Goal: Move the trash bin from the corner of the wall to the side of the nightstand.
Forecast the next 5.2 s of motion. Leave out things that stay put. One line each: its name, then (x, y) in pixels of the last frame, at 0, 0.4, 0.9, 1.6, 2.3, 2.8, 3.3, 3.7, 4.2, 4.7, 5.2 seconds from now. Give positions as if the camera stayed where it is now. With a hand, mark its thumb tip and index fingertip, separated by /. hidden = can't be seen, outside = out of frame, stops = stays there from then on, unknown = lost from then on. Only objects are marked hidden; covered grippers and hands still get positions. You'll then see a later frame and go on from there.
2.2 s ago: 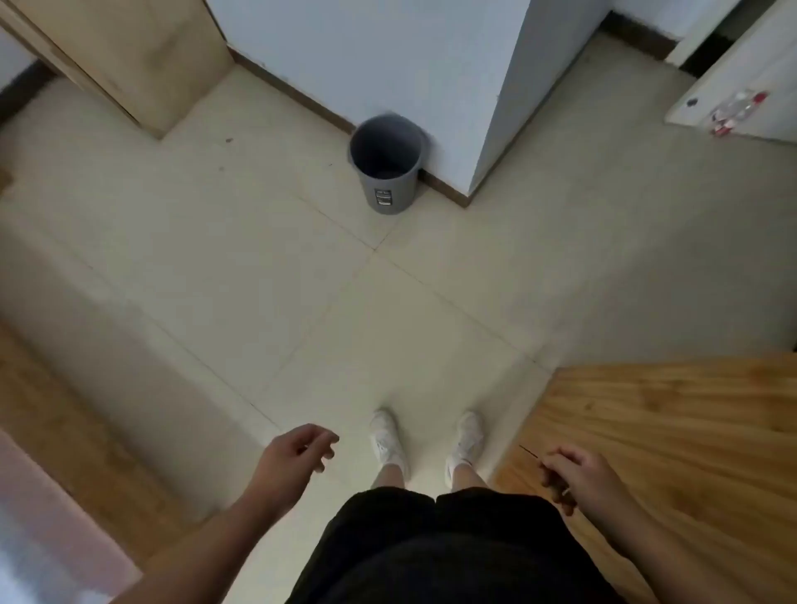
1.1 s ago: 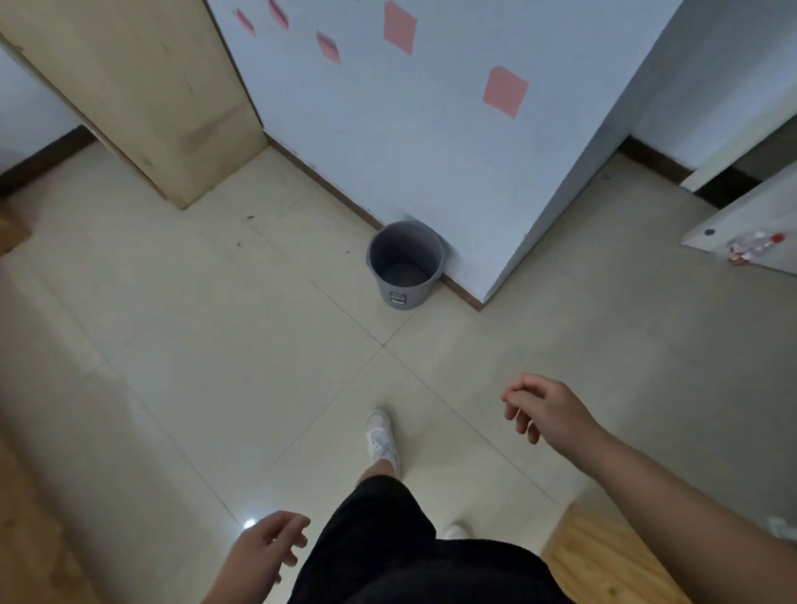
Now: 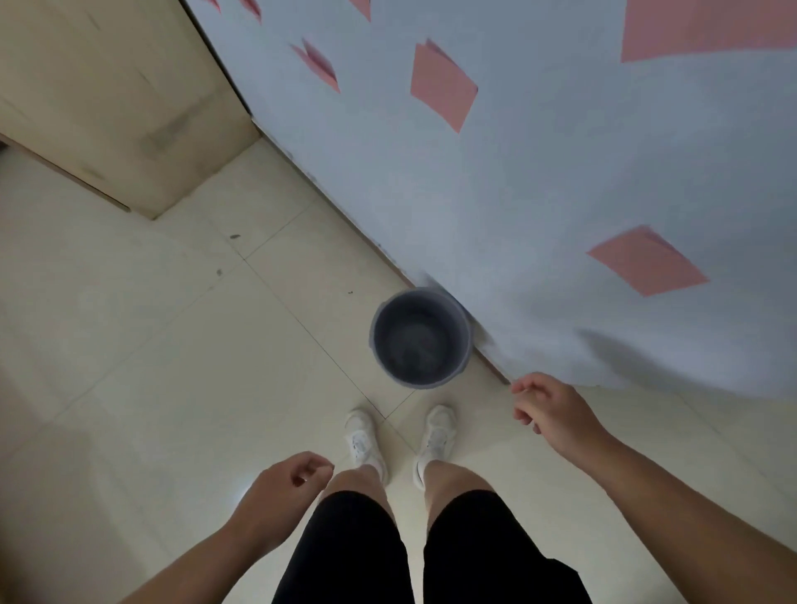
gray plastic trash bin: (421, 338) (421, 338) (418, 338) (188, 389) outside outside outside outside outside outside outside
left hand: (330, 468)/(337, 464) (367, 356)/(366, 352) (368, 346)/(364, 329) (57, 503)/(40, 477) outside outside outside outside outside outside outside
right hand: (524, 404)/(511, 398) (466, 356)/(465, 351) (461, 360)/(458, 346) (261, 344)/(252, 304) outside outside outside outside outside outside outside

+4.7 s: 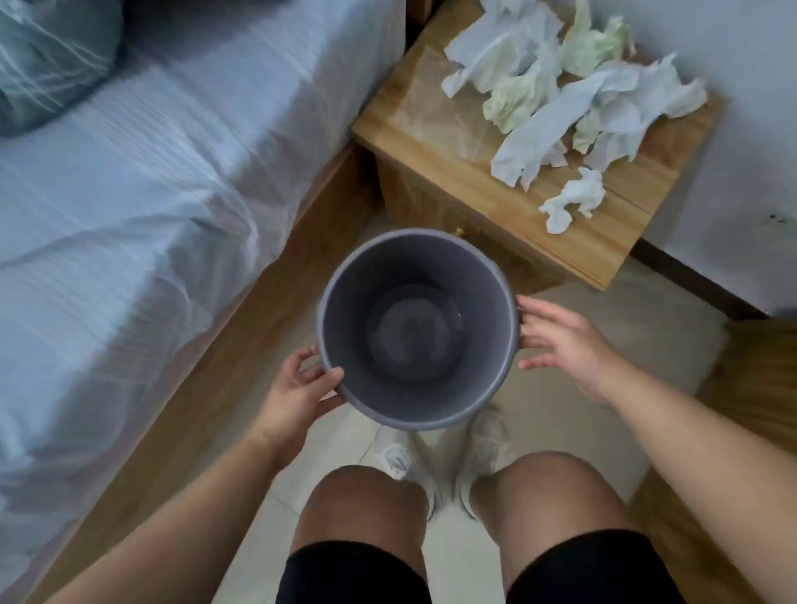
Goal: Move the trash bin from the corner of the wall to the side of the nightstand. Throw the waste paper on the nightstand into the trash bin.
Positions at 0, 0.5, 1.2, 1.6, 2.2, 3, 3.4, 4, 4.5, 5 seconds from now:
gray plastic trash bin: (417, 329) (409, 308) (404, 303) stops
small white tissue scrap: (573, 199) (573, 199) (573, 199) (573, 199) (562, 197) (437, 327) (405, 297) hidden hidden hidden
white tissue piece: (530, 146) (530, 146) (530, 146) (530, 146) (523, 144) (466, 231) (405, 209) stops
clear plastic bag: (442, 110) (442, 110) (442, 110) (442, 110) (442, 110) (442, 110) (442, 110) (431, 115) (429, 166) (404, 327)
pale green paper ball: (514, 100) (514, 100) (514, 100) (514, 100) (514, 100) (514, 100) (514, 100) (514, 100) (525, 82) (462, 208)
left hand: (339, 373)/(326, 354) (352, 345)/(342, 329) (381, 454)/(412, 475) (584, 213)/(605, 203) (589, 230)/(592, 175) (410, 323)/(410, 308) (402, 313)/(393, 316) (464, 104)/(396, 76) (436, 139)/(432, 146) (416, 321)/(410, 327)
right hand: (526, 330)/(518, 302) (472, 311)/(471, 285) outside/(783, 260) outside (564, 143)/(520, 137) (498, 232)/(483, 246) (485, 275)/(472, 263) (528, 124)/(500, 77) (531, 95)/(516, 65) (468, 222)/(449, 197)

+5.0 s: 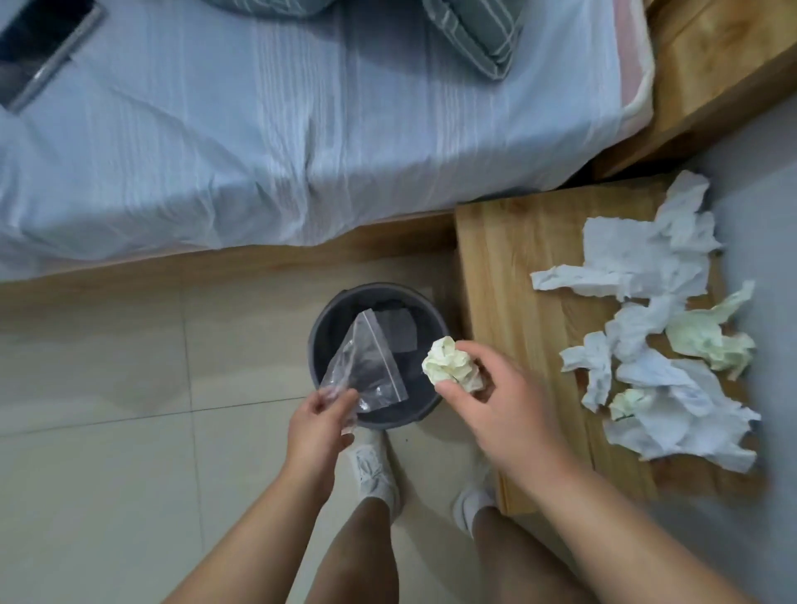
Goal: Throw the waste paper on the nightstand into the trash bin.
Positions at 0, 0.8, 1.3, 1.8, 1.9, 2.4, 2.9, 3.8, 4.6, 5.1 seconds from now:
clear plastic bag: (365, 365) (383, 331) (383, 331) (383, 331) (383, 331) (383, 331) hidden hidden hidden hidden
pale green paper ball: (451, 364) hidden hidden hidden (418, 342) stops
twisted white tissue: (575, 280) (575, 280) (587, 316) (459, 316) (402, 328) (341, 382) hidden hidden hidden hidden
small crumpled white tissue: (589, 366) (589, 366) (581, 359) (577, 361) (534, 357) (407, 348) hidden hidden hidden hidden
crumpled white tissue: (639, 323) (639, 323) (639, 323) (639, 323) (639, 323) (639, 323) (639, 323) (616, 310) (332, 366) hidden
folded white tissue: (663, 377) (663, 377) (663, 377) (663, 377) (663, 377) (663, 377) (661, 367) (658, 349) (404, 346) hidden
left hand: (352, 391)/(347, 388) (475, 341)/(471, 325) (569, 322)/(582, 305) (461, 333)/(466, 303) (405, 342)/(402, 302) (341, 378)/(323, 355) (473, 359)/(479, 342) (600, 311)/(611, 303) (321, 380)/(329, 377) (418, 350)/(431, 352)
right hand: (440, 382)/(452, 345) (580, 369)/(580, 345) (587, 393)/(581, 345) (575, 368)/(570, 356) (526, 363)/(524, 360) (412, 371)/(429, 341) (617, 385)/(637, 347) (702, 377)/(687, 358) (405, 368)/(408, 359) (492, 375)/(490, 367)

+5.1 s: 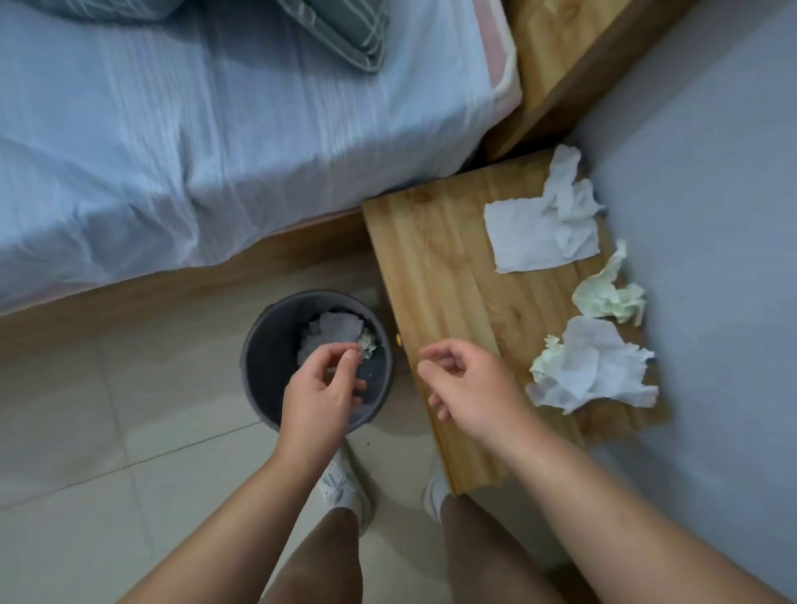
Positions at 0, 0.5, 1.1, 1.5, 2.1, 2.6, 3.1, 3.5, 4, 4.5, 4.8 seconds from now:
white tissue with pale green scrap: (575, 365) (594, 358) (587, 319) (340, 358) (292, 364) hidden hidden hidden hidden hidden hidden
white tissue wad: (635, 376) (633, 373) (687, 383) (502, 365) (345, 366) hidden hidden hidden hidden hidden hidden
flat white tissue sheet: (529, 234) (529, 234) (529, 234) (529, 234) (529, 234) (529, 234) (516, 232) (516, 318) (378, 347) (322, 385) (330, 383)
crumpled pale green tissue: (608, 294) (608, 294) (608, 294) (608, 294) (608, 294) (608, 294) (594, 297) (600, 329) (442, 345) (324, 361) (329, 352)
wrinkled white tissue strip: (574, 218) (574, 218) (574, 218) (574, 218) (574, 218) (574, 218) (574, 218) (532, 284) (492, 304) stops
long white tissue strip: (562, 176) (562, 176) (562, 176) (562, 176) (562, 176) (562, 176) (562, 176) (527, 235) (516, 248) stops
left hand: (347, 350)/(360, 349) (597, 373)/(603, 334) (579, 303)/(603, 300) (353, 370)/(346, 368) (275, 375)/(271, 355) (441, 292)/(449, 274) (538, 272)/(558, 232) (508, 307)/(529, 304) (334, 368)/(350, 357) (275, 392)/(270, 383) (289, 372)/(294, 365)
right hand: (421, 360)/(418, 353) (650, 394)/(644, 344) (686, 370)/(689, 371) (490, 360)/(492, 368) (333, 385)/(347, 347) (531, 342)/(536, 312) (602, 329)/(603, 293) (590, 348)/(596, 320) (438, 371)/(441, 334) (330, 381)/(340, 343) (367, 376)/(371, 350)

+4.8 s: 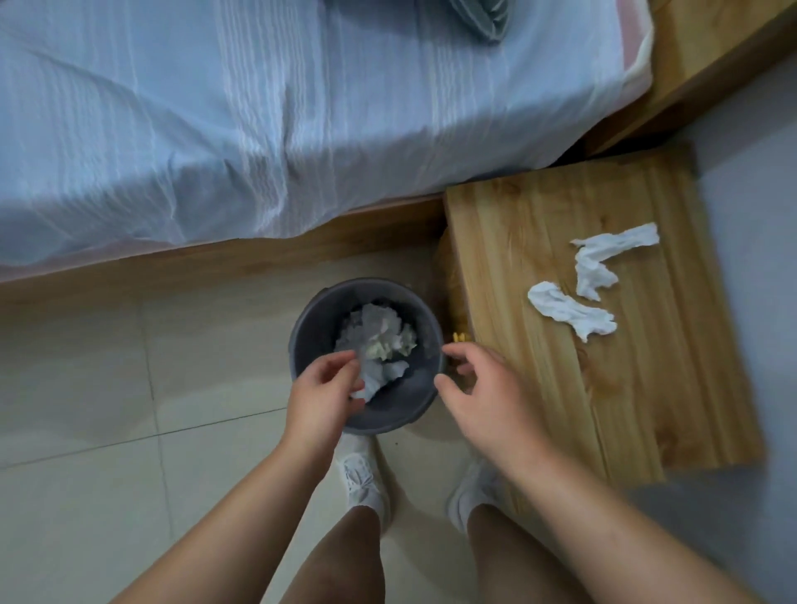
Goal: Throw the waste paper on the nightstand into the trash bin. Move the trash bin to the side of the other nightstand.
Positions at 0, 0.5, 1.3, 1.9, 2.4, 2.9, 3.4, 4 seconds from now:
gray plastic trash bin: (367, 355) (367, 355) (367, 355) (367, 355) (367, 355) (350, 363) hidden hidden
wrinkled white tissue strip: (572, 311) (576, 313) (454, 354) (342, 360) hidden hidden hidden hidden
long white tissue strip: (608, 253) (598, 254) (569, 334) (394, 340) (364, 339) (364, 339) hidden hidden
left hand: (350, 359)/(355, 353) (609, 316)/(582, 286) (463, 352)/(471, 349) (322, 358)/(317, 357) (293, 366)/(284, 358) (283, 408)/(285, 380) unknown
right hand: (437, 373)/(441, 345) (616, 267)/(624, 224) (569, 337)/(584, 356) (385, 358)/(390, 347) (416, 371)/(438, 341) (413, 383)/(417, 357) unknown

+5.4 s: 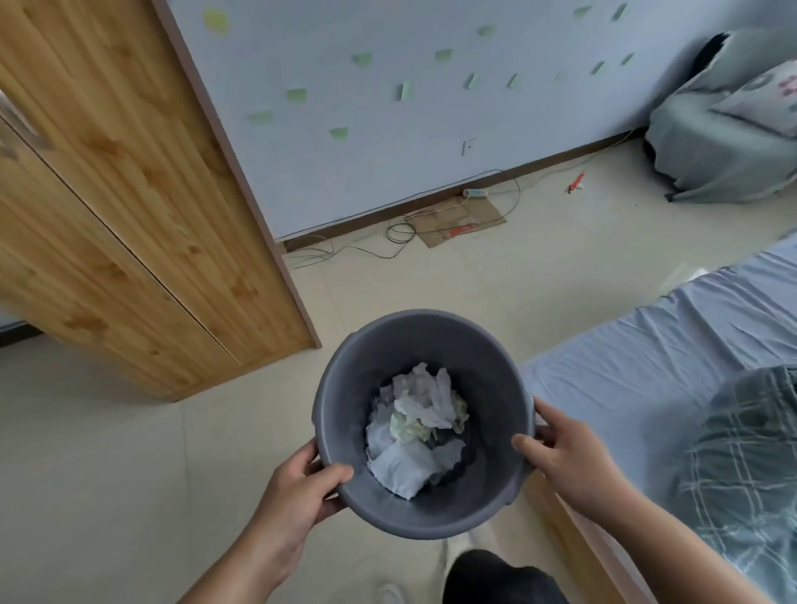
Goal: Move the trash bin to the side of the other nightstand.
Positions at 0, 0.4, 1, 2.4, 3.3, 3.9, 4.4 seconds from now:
gray plastic trash bin: (423, 423) (429, 277) (468, 141) (704, 53) outside outside outside
left hand: (347, 480)/(355, 450) (372, 313)/(378, 297) (427, 155)/(432, 149) (666, 53)/(672, 54) (791, 40)/outside outside outside
right hand: (511, 434)/(502, 394) (492, 287)/(481, 261) (510, 157)/(509, 126) (727, 66)/(748, 46) outside outside outside

